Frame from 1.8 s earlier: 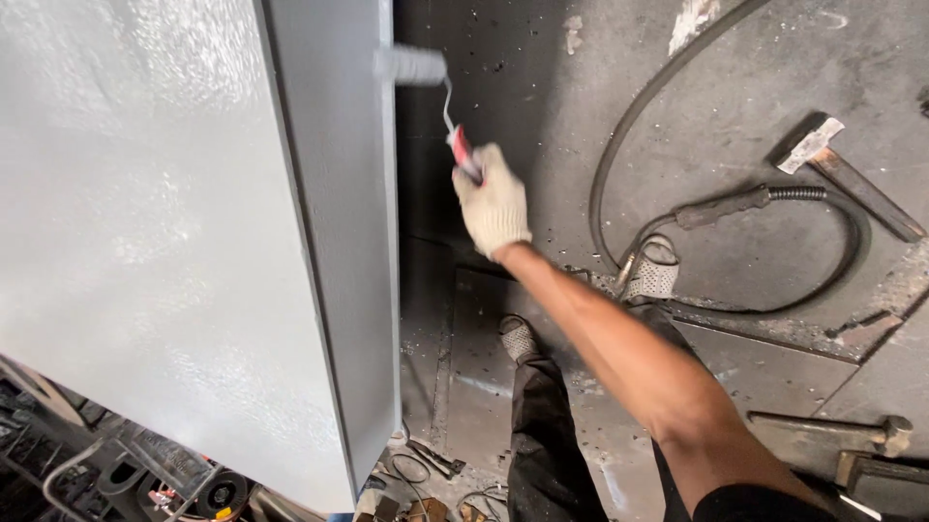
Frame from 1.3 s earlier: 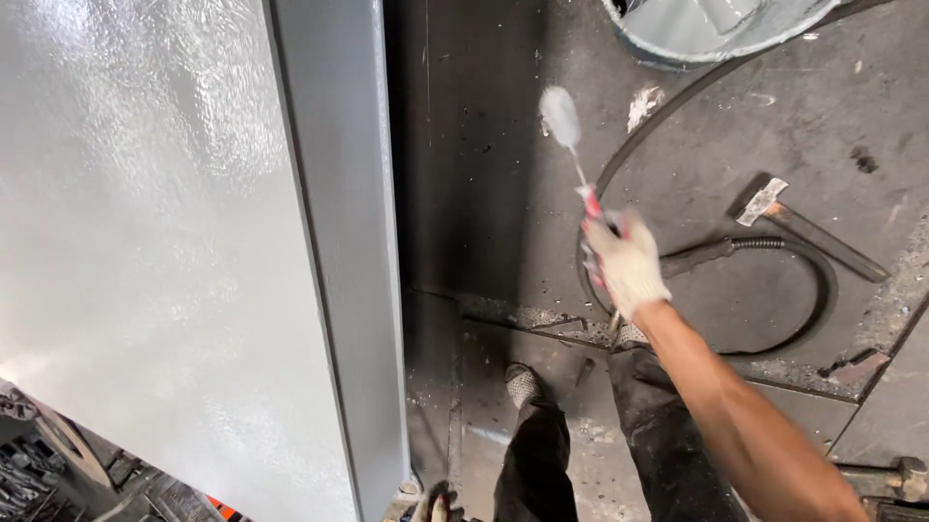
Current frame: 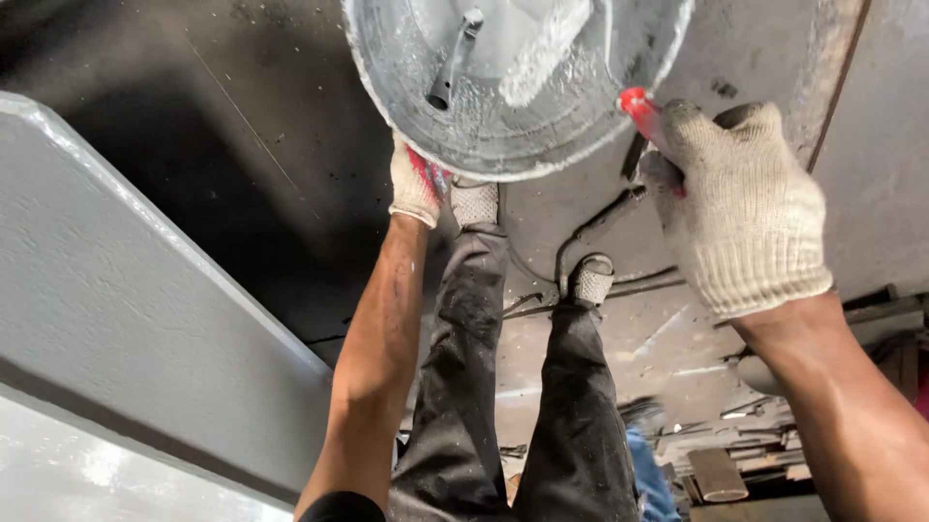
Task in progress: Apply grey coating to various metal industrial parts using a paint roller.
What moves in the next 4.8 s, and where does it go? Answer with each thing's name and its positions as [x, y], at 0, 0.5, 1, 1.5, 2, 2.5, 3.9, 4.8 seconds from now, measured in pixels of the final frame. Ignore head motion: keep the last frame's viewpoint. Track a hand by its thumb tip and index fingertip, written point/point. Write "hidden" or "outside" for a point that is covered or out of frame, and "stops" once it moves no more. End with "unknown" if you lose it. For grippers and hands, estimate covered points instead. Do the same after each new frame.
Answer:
small paint roller with red handle: [607, 70] [721, 180] [893, 339] [785, 508] [818, 506] [845, 505] outside outside
blue bucket of grey paint: [515, 58] [519, 23] [600, 16] [568, 128] [840, 214] outside hidden hidden
left hand: [390, 120]/[420, 102] [364, 120]/[397, 102] [455, 161]/[471, 172] [361, 109]/[410, 82] unknown
right hand: [650, 164]/[673, 116] [731, 304]/[734, 282] [886, 441]/[854, 424] outside unknown

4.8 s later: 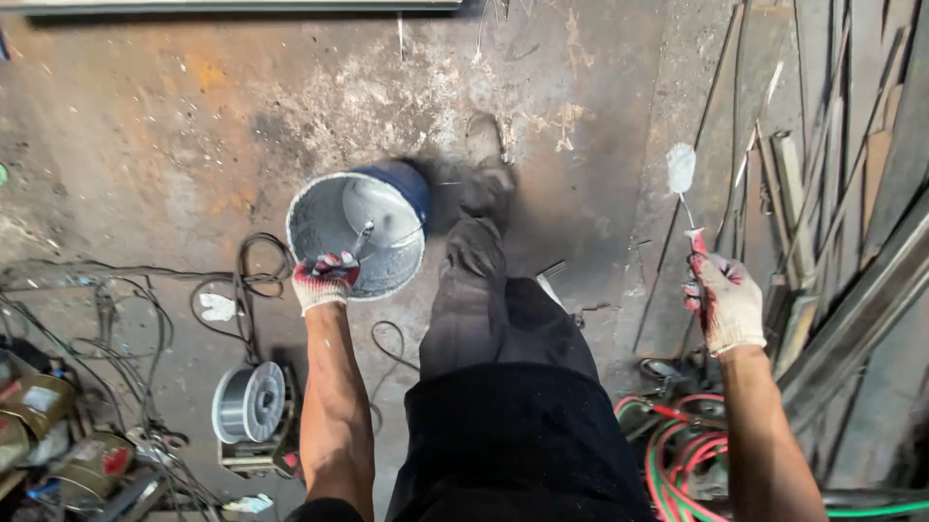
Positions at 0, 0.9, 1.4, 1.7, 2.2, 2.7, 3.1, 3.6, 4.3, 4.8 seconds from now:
small paint roller with red handle: [688, 215] outside [389, 105] [393, 80] [390, 77] [403, 67] [394, 61] [372, 60] [368, 46] [378, 40]
blue bucket of grey paint: [359, 232] [389, 103] [386, 95] stops
left hand: [308, 261]/[313, 267] [357, 116]/[364, 111] [448, 229]/[450, 224] [517, 232]/[517, 226] [522, 231]/[526, 225] [519, 230]/[520, 225] [501, 227]/[503, 223] [485, 146]/[487, 142] [484, 45]/[482, 39] [483, 14]/[480, 8]
right hand: [701, 263]/[699, 262] outside [392, 94]/[388, 96] [394, 68]/[391, 60] [399, 59]/[393, 53] [411, 40]/[411, 30] [400, 31]/[400, 22] [382, 5]/[362, 18] outside/[354, 14] outside/[360, 25]

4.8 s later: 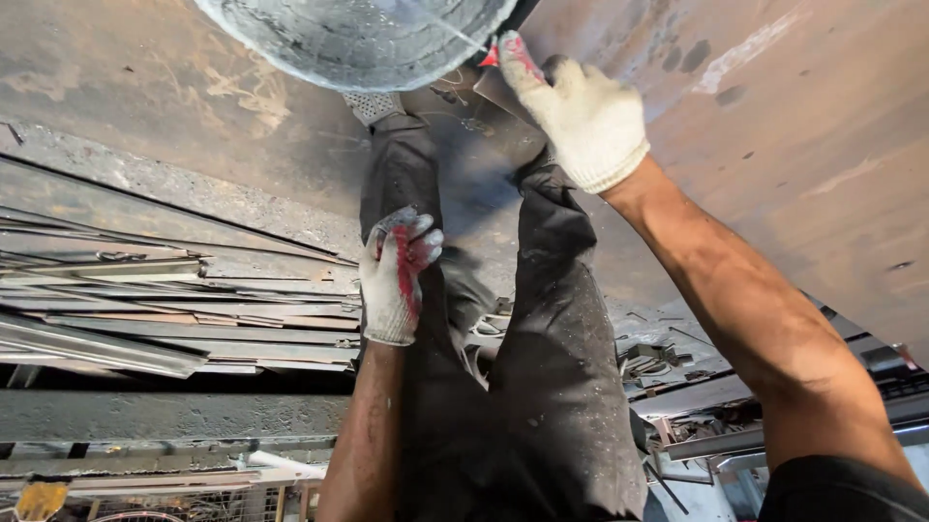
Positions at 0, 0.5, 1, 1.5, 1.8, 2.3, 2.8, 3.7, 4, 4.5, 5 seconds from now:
small paint roller with red handle: [464, 38] [543, 50] [507, 46] [679, 146] [701, 177] [681, 168] [697, 174] [643, 181] [654, 223] [664, 232] [652, 196]
left hand: [396, 230]/[409, 215] [488, 253]/[492, 235] [482, 232]/[494, 225] [491, 216]/[499, 219] [535, 221]/[543, 222] [532, 223]/[535, 217] [540, 219]/[541, 213] [538, 214]/[540, 207] stops
right hand: [546, 88]/[509, 32] [549, 77]/[553, 42] [564, 79]/[531, 67] [731, 210]/[713, 177] [732, 222]/[730, 204] [703, 208]/[706, 182] [715, 206]/[722, 182] [687, 204]/[674, 192] [718, 251]/[704, 236] [728, 265]/[711, 242] [707, 206]/[690, 198]

